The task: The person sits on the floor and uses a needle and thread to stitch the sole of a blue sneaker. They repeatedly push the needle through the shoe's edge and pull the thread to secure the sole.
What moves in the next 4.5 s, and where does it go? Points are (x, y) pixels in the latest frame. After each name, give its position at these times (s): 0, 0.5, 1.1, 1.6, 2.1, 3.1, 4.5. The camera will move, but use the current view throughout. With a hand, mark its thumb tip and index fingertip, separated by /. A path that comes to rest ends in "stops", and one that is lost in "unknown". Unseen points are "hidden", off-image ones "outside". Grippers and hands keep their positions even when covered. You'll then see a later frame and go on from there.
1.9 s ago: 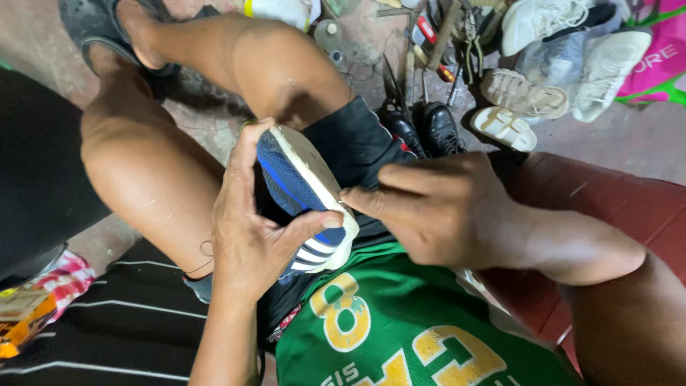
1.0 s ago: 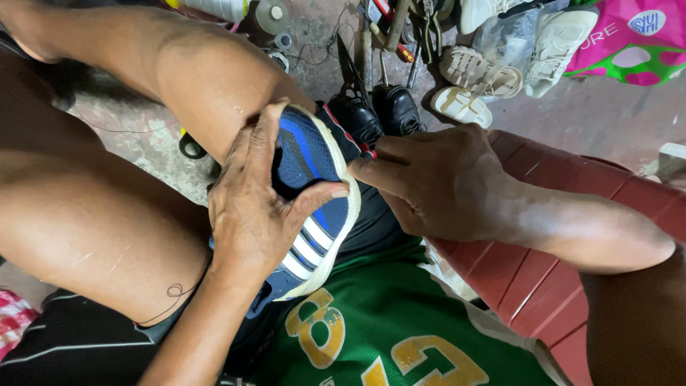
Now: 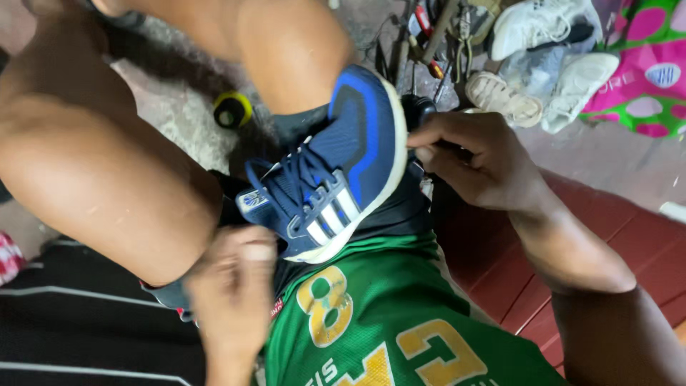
blue sneaker: (330, 169) (331, 167) (326, 173) (338, 159) (325, 155) (333, 145) (332, 151)
brass-handled stitching awl: (420, 148) (427, 158) (406, 154) (434, 134) (407, 128) (423, 141) (427, 140)
left hand: (258, 241)/(265, 244) (234, 231)/(283, 159) (263, 218)/(304, 168) (263, 190)/(303, 168) (249, 252)/(202, 201) (290, 216)/(284, 207) (291, 225)/(293, 224)
right hand: (423, 154)/(412, 148) (427, 161)/(414, 156) (415, 155)/(401, 155) (376, 234)/(387, 201) (322, 193)/(340, 182) (320, 199)/(338, 191) (303, 236)/(305, 218)

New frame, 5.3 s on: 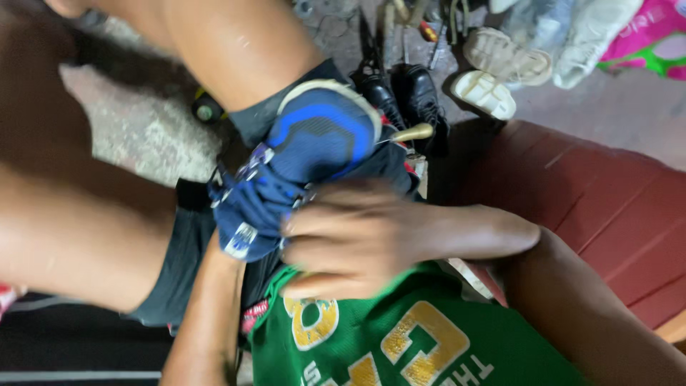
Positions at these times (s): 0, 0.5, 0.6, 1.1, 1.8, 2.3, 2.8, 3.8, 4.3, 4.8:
blue sneaker: (295, 166) (281, 171) (278, 172) (276, 183) (268, 182) (264, 167) (262, 173) (272, 164) (294, 167) (294, 167)
brass-handled stitching awl: (409, 134) (378, 142) (372, 143) (366, 145) (366, 139) (353, 122) (365, 111) (390, 128) (392, 127) (400, 140)
thin black thread: hidden (212, 160) (210, 163) hidden hidden (206, 174) (348, 109) (375, 126) (360, 135) (343, 145)
left hand: (291, 201)/(292, 190) (285, 199)/(288, 187) (287, 199)/(290, 186) (286, 199)/(290, 184) (280, 208)/(284, 192) (270, 209)/(273, 190) (248, 234)/(251, 212) (365, 154)/(365, 135) (331, 162)/(330, 159) (270, 152)/(257, 138)
right hand: (306, 288)/(314, 256) (386, 150)/(373, 143) (382, 148)/(369, 140) (381, 142)/(362, 139) (361, 140)/(359, 130) (339, 133)/(358, 114) (350, 127)/(388, 107) (381, 141)/(415, 137) (373, 189)/(344, 151) (366, 161)/(367, 161)

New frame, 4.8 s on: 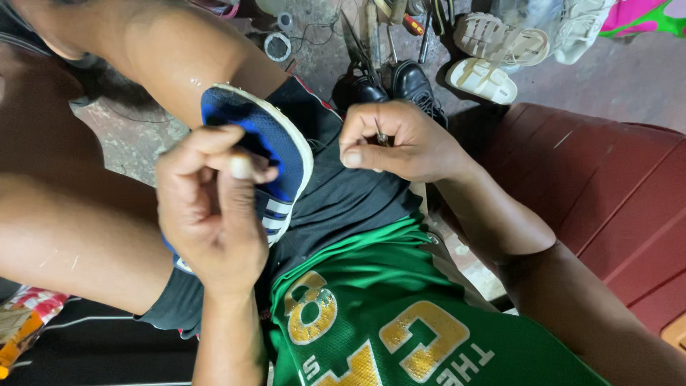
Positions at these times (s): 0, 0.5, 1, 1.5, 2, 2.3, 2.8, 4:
blue sneaker: (266, 172) (266, 172) (228, 173) (231, 166) (230, 166) (244, 193) stops
brass-handled stitching awl: (381, 134) (370, 132) (370, 118) (385, 128) (378, 119) (374, 112) (367, 142) (403, 164)
thin black thread: (319, 145) (315, 144) (332, 149) (327, 143) (331, 139) (334, 140) (350, 142) (352, 171)
left hand: (243, 159)/(230, 147) (246, 153)/(245, 151) (321, 144)/(313, 143) (324, 145)/(310, 141) (322, 142)/(310, 142) (323, 152)/(316, 152) (346, 175)/(343, 158) (361, 191)/(356, 125)
right hand: (348, 158)/(351, 158) (330, 144)/(324, 141) (343, 141)/(344, 152) (345, 153)/(339, 144) (347, 126)/(348, 134) (350, 122)/(351, 135) (338, 181)/(333, 144) (359, 195)/(359, 170)

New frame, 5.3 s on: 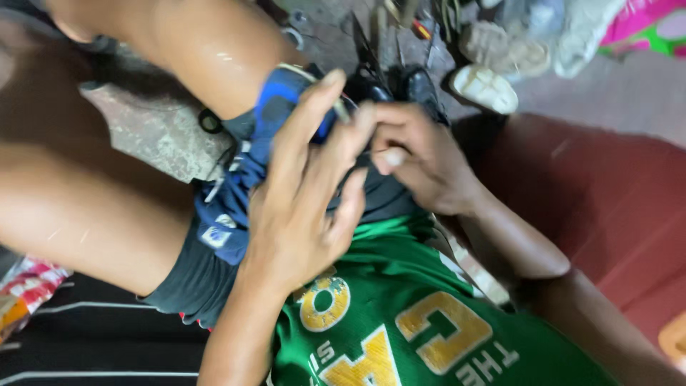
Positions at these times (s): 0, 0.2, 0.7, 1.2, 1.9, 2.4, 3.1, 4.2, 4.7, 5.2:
blue sneaker: (255, 161) (255, 161) (263, 154) (255, 152) (257, 159) (278, 148) (262, 156) (270, 166) (266, 156) (255, 164)
brass-handled stitching awl: (435, 102) (437, 95) (373, 87) (353, 110) (355, 102) (366, 117) (355, 118) (341, 105) (341, 104) (335, 173)
thin black thread: (360, 141) (354, 142) hidden hidden hidden hidden hidden hidden hidden (153, 245)
left hand: (337, 161)/(301, 126) (127, 244)/(134, 252) (248, 243)/(247, 223) (232, 242)/(217, 279) (155, 317)/(155, 314) (262, 207)/(257, 210) (239, 205)/(246, 196) (265, 229)/(262, 213) (205, 258)/(190, 242) (322, 205)/(199, 90)
right hand: (377, 157)/(374, 120) (423, 124)/(417, 77) (354, 120)/(353, 72) (321, 130)/(317, 86) (333, 122)/(335, 85) (329, 136)/(329, 87) (322, 167)/(315, 95) (301, 134)/(322, 102) (306, 149)/(320, 105) (342, 157)/(333, 179)

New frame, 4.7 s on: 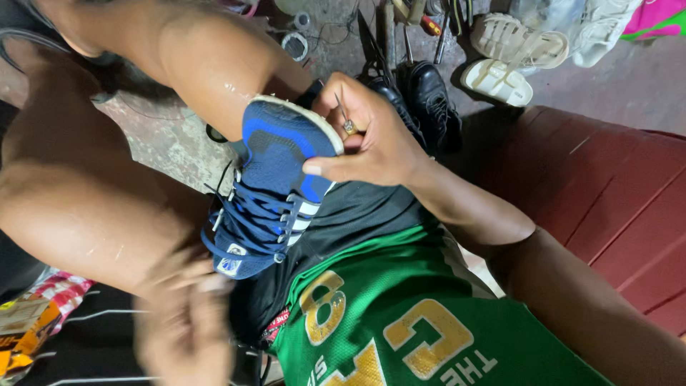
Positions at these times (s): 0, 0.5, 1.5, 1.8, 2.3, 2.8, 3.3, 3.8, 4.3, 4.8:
blue sneaker: (273, 184) (262, 198) (241, 270) (246, 251) (284, 219) (308, 185) (314, 174) (306, 179) (308, 164) (299, 165)
brass-handled stitching awl: (347, 124) (343, 204) (295, 303) (303, 283) (346, 228) (366, 175) (369, 160) (381, 156) (439, 128) (401, 134)
left hand: (217, 279)/(203, 264) (331, 232)/(205, 130) (293, 336)/(190, 213) (311, 307)/(185, 203) (324, 249)/(238, 159) (341, 198)/(264, 109) (357, 174)/(287, 94) (228, 183)/(188, 131) (244, 257)/(232, 257) (241, 281)/(238, 289)
right hand: (313, 170)/(326, 127) (349, 189)/(341, 207) (329, 292)/(285, 301) (335, 276)/(296, 278) (374, 222)/(344, 221) (396, 183)/(368, 168) (384, 168)/(373, 161) (389, 161)/(380, 154) (309, 290)/(311, 228) (292, 222)/(291, 186)

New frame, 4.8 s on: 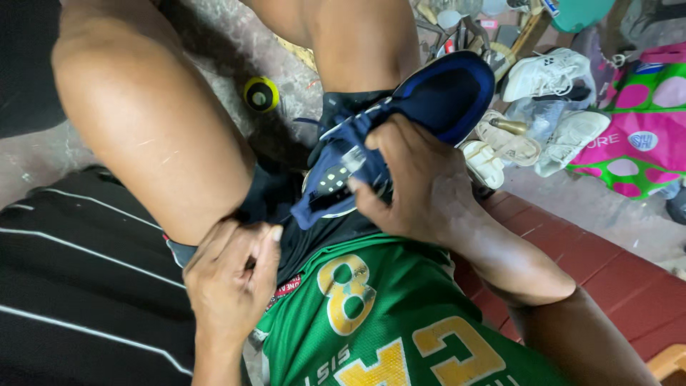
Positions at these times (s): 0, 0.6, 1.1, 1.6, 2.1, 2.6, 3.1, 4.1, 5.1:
blue sneaker: (391, 129) (398, 138) (400, 135) (394, 128) (364, 145) (362, 148) (358, 158) (322, 172) (328, 170)
brass-handled stitching awl: (506, 125) hidden hidden (485, 134) (461, 152) (457, 143) (466, 147) (456, 149) (437, 144)
left hand: (274, 227)/(267, 234) (289, 227)/(302, 208) (339, 191)/(332, 183) (331, 215)/(326, 206) (313, 205)/(312, 208) (315, 210)/(323, 204) (337, 207)/(344, 189) (325, 188)/(328, 180) (338, 181)/(340, 174)
right hand: (356, 181)/(375, 145) (379, 168)/(399, 158) (380, 174)/(396, 167) (368, 178)/(379, 166) (341, 205)/(348, 188) (334, 216)/(331, 195) (333, 225)/(328, 203) (476, 155)/(459, 141) (443, 148)/(435, 138)

